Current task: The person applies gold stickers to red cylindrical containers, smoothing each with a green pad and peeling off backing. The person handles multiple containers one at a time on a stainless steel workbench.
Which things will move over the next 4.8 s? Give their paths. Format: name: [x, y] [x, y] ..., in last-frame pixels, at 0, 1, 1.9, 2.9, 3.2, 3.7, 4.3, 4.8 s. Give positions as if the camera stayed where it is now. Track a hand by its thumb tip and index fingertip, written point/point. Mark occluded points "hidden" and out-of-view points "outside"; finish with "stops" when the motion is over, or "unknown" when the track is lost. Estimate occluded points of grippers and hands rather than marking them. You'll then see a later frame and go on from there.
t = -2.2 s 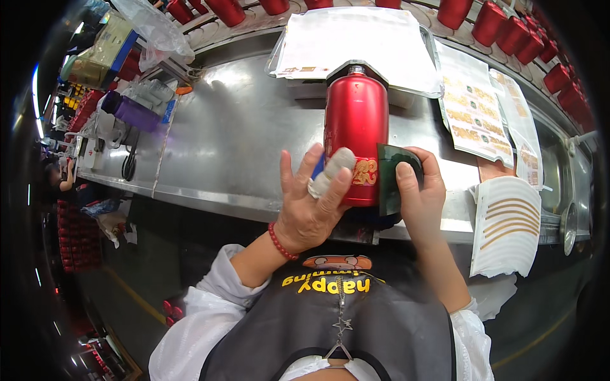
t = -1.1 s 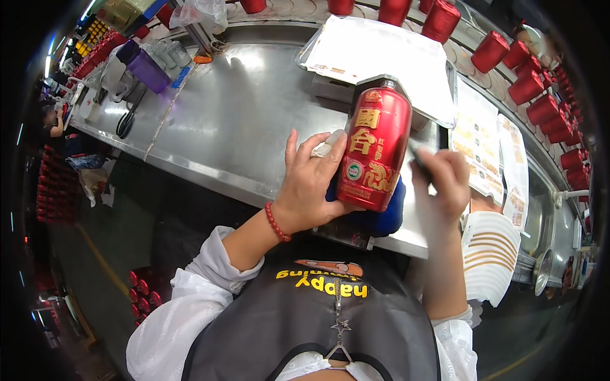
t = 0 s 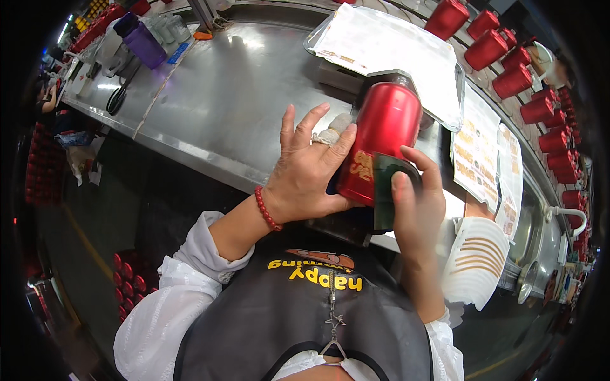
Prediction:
red bottle with gold decoration: [381, 141] [375, 139] [370, 136] [384, 145] [390, 148] [385, 144] stops
dark green smoothing pad: [392, 190] [413, 187] hidden hidden hidden hidden hidden hidden
thin gold strip sticker: [484, 235] [484, 235] [484, 235] [425, 229] [396, 225] [375, 202] [369, 198] [367, 197]
left hand: [358, 201]/[351, 122] [348, 201]/[345, 129] [349, 191]/[333, 127] [360, 199]/[353, 132] [381, 235]/[383, 181] [360, 198]/[352, 194] [362, 205]/[358, 148] [355, 185]/[348, 141]
right hand: [403, 175]/[408, 153] [419, 192]/[418, 165] [479, 220]/[482, 215] [458, 238]/[461, 238] [404, 232]/[409, 230] [384, 209]/[394, 209] stops

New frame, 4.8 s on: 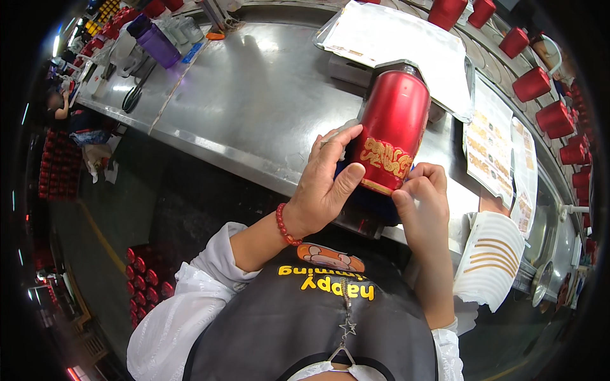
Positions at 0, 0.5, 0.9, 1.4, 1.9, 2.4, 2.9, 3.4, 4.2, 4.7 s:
thin gold strip sticker: [378, 187] [380, 190] [382, 189] [381, 190] [377, 186] [383, 191] [386, 192] [392, 196] stops
left hand: [363, 170]/[357, 129] [371, 177]/[356, 129] [375, 180]/[356, 127] [374, 178]/[356, 127] [357, 182]/[356, 146] [349, 201]/[370, 199] [352, 200]/[367, 209] stops
right hand: [393, 193]/[403, 195] [392, 195]/[403, 198] [389, 193]/[404, 198] [391, 191]/[405, 199] [389, 190]/[405, 198] [394, 198]/[401, 199] [398, 205]/[406, 202] [408, 205]/[413, 207] [410, 206]/[416, 209] [410, 203]/[418, 208]

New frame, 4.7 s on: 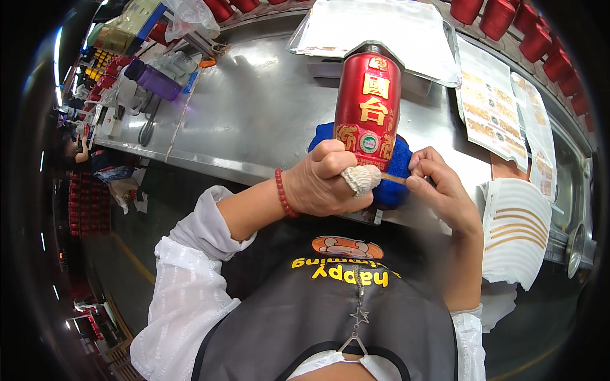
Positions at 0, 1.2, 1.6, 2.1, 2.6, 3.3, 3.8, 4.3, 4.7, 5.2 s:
thin gold strip sticker: [392, 178] [376, 174] [379, 177] [381, 175] [374, 174] [358, 171] [364, 173] [358, 173] [354, 171] [363, 173]
left hand: [350, 190]/[358, 194] [337, 190]/[345, 193] [343, 189]/[348, 193] [349, 190]/[356, 192] [345, 187]/[348, 193] [346, 176]/[334, 135] [356, 166]/[337, 112] [351, 162]/[339, 111] [364, 185]/[345, 114] [354, 165]/[340, 112]
right hand: [407, 183]/[418, 187] [398, 182]/[408, 181] [398, 185]/[412, 186] [394, 180]/[408, 182] [389, 180]/[402, 180] [398, 190]/[396, 162] [390, 207]/[375, 174] [389, 202]/[365, 176] stops

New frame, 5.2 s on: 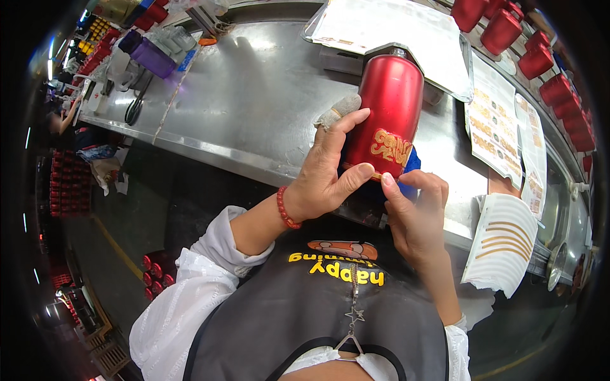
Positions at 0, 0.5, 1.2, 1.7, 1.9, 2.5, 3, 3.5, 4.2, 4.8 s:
thin gold strip sticker: [376, 176] [370, 175] [368, 174] [379, 177] [380, 177] [376, 175] [380, 177] [381, 178] [372, 174] [364, 171]
left hand: [371, 168]/[361, 111] [365, 162]/[363, 109] [359, 159]/[358, 110] [372, 168]/[358, 106] [375, 169]/[359, 104] [365, 165]/[353, 102] [376, 174]/[357, 96] [376, 172]/[353, 100] [359, 193]/[383, 186] [364, 174]/[365, 124]
right hand: [397, 207]/[383, 178] [393, 204]/[379, 179] [394, 203]/[379, 178] [397, 206]/[392, 177] [398, 206]/[392, 176] [396, 205]/[389, 176] [396, 205]/[389, 176] [396, 205]/[389, 176] [402, 207]/[402, 172] [403, 180]/[410, 153]

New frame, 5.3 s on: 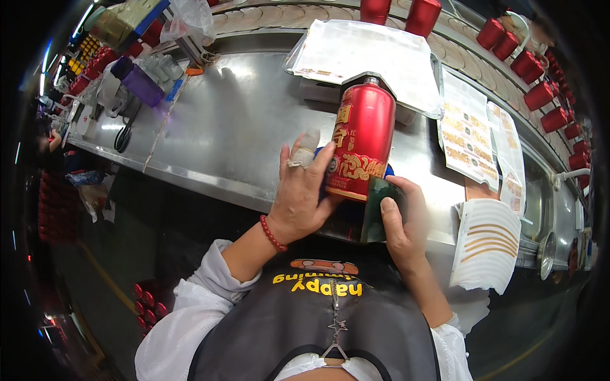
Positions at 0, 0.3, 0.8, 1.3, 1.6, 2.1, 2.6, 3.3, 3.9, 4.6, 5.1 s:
red bottle with gold decoration: [362, 141] [356, 140] [352, 141] [340, 148] [337, 149] [338, 150] [338, 151] [366, 145] [366, 147] [364, 139] [360, 143]
thin gold strip sticker: [347, 194] [340, 195] [340, 198] [331, 211] [329, 213] [331, 214] [332, 215] [354, 204] [365, 202] [356, 201] [350, 201]
gold Chinese-character sticker: hidden hidden hidden hidden hidden hidden [510, 145] [470, 142] [381, 143] [377, 131] [374, 136]
left hand: [345, 196]/[342, 150] [343, 201]/[327, 149] [340, 198]/[316, 142] [330, 202]/[302, 147] [327, 202]/[297, 148] [327, 209]/[298, 149] [327, 207]/[298, 150] [355, 205]/[335, 140] [352, 198]/[338, 131] [359, 195]/[374, 187] [364, 131]/[342, 95]
right hand: [386, 200]/[390, 179] [383, 201]/[386, 181] [462, 191]/[459, 168] [514, 184]/[510, 173] [514, 173]/[512, 168] [517, 174]/[515, 181] [513, 147]/[511, 146] [480, 128]/[483, 124] [388, 118]/[382, 112] [414, 117]/[409, 85] [377, 165]/[377, 127]

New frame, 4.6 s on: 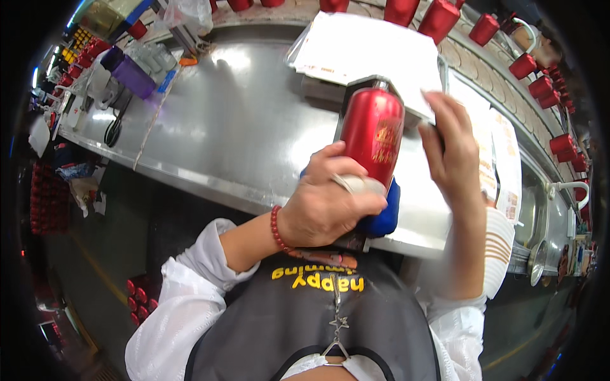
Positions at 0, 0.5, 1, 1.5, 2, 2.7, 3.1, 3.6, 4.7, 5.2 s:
dark green smoothing pad: hidden hidden hidden hidden hidden hidden hidden hidden [403, 113] [423, 124]
left hand: [362, 206]/[378, 198] [370, 138]/[347, 96] [366, 129]/[353, 100] [366, 139]/[347, 95] [368, 133]/[349, 98] [374, 142]/[347, 97] [373, 148]/[346, 100] [374, 148]/[346, 100] [366, 133]/[344, 83] [352, 201]/[372, 151]
right hand: [422, 127]/[421, 94] [380, 172]/[384, 135] [381, 169]/[388, 129] [382, 168]/[387, 131] [382, 168]/[388, 132] [407, 155]/[413, 120] [405, 164]/[392, 131] [407, 163]/[390, 130] [401, 115]/[405, 107] [414, 117]/[421, 110]

